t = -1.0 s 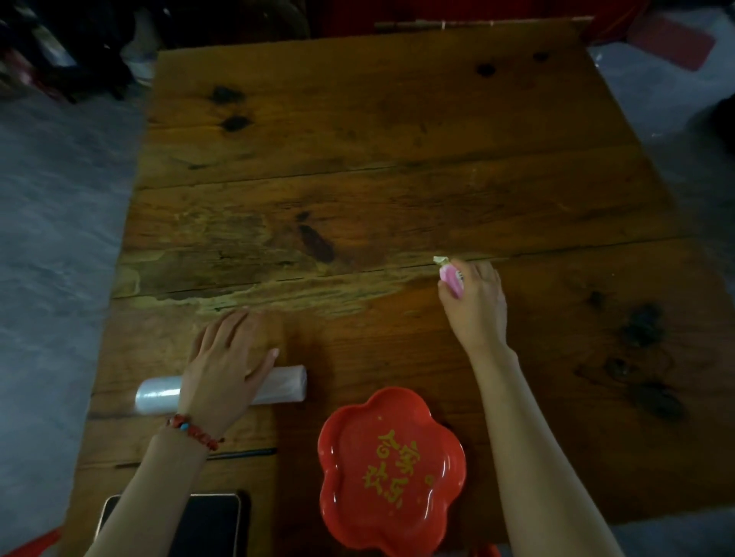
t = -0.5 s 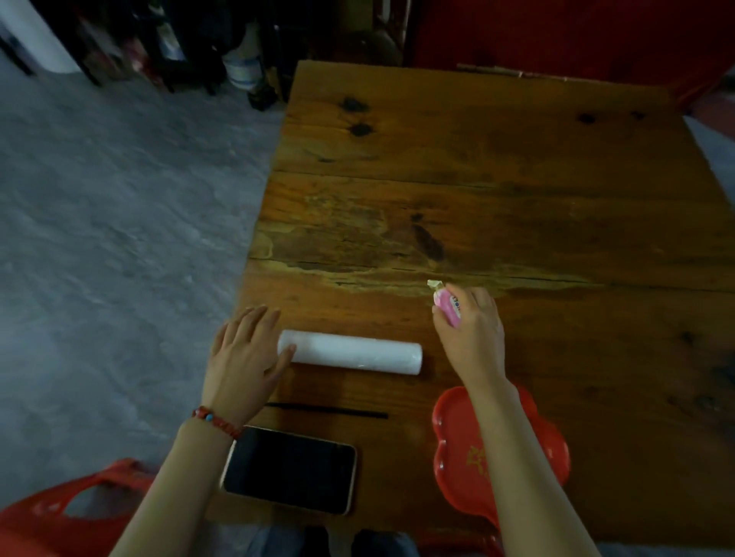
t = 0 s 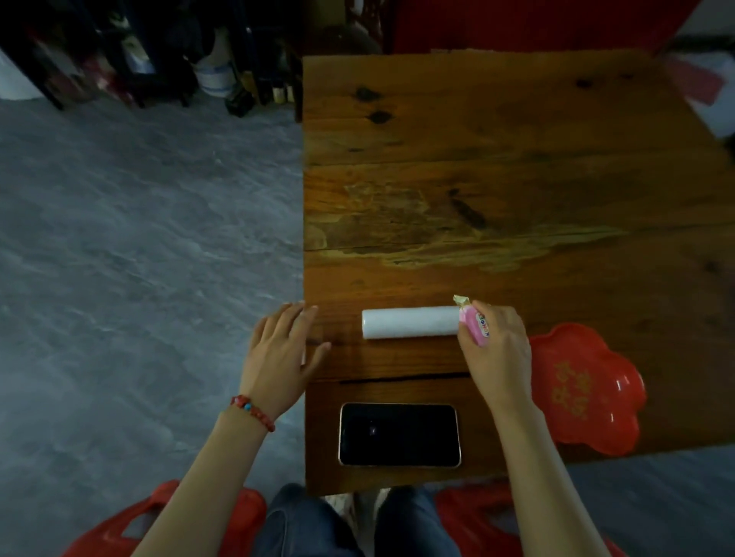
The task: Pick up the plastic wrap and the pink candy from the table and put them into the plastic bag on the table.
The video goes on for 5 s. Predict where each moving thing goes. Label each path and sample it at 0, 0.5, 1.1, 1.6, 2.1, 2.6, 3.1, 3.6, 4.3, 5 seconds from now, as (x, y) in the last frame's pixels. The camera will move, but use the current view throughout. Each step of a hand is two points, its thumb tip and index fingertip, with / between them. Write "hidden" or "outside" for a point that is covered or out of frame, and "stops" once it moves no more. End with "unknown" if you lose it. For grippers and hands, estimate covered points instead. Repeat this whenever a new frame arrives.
white plastic wrap roll: (416, 322) (416, 322) (416, 322) (436, 323) (381, 296) (242, 265) (104, 196) outside outside outside
pink wrapped candy: (473, 322) (514, 337) (509, 400) (518, 462) (502, 421) (394, 319) (246, 192) (141, 129) (5, 55) outside
left hand: (328, 341)/(310, 319) (375, 323)/(363, 296) (426, 317)/(433, 291) (428, 342)/(453, 310) (386, 312)/(395, 273) (249, 274)/(245, 238) (110, 195)/(97, 170) outside outside outside
right hand: (461, 326)/(473, 300) (500, 338)/(520, 316) (499, 391)/(522, 388) (506, 452)/(535, 451) (489, 415)/(511, 406) (380, 320)/(400, 302) (237, 197)/(247, 179) (134, 135)/(136, 121) (3, 60)/outside outside

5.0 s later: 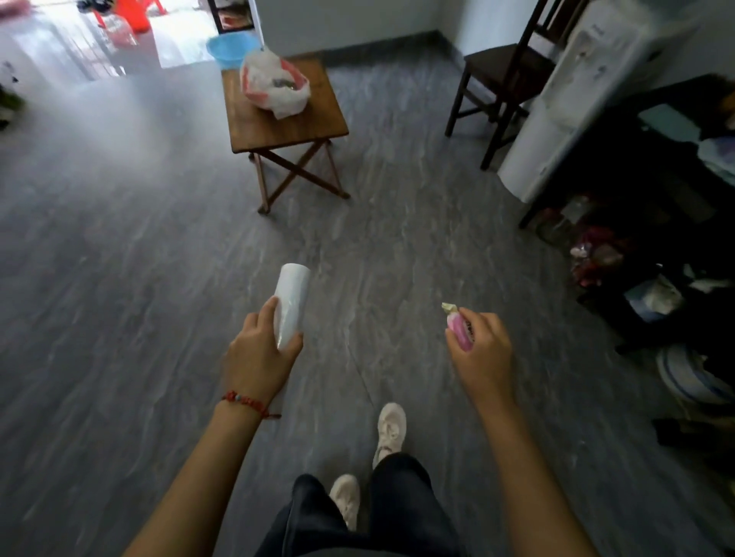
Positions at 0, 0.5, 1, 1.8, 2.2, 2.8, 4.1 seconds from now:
white plastic wrap roll: (283, 332) (313, 176) (278, 97) (237, 19) (238, 20) (259, 66) (267, 80)
pink wrapped candy: (458, 328) (441, 160) (378, 81) outside (294, 4) (293, 45) (279, 74)
left hand: (299, 334)/(273, 299) (325, 178)/(300, 153) (288, 101)/(268, 82) (246, 20)/(228, 8) (247, 23)/(231, 11) (264, 63)/(253, 59) (249, 67)/(240, 70)
right hand: (450, 328)/(457, 313) (434, 160)/(437, 151) (372, 82)/(375, 73) outside (289, 5)/outside (289, 46)/(291, 42) (275, 73)/(279, 74)

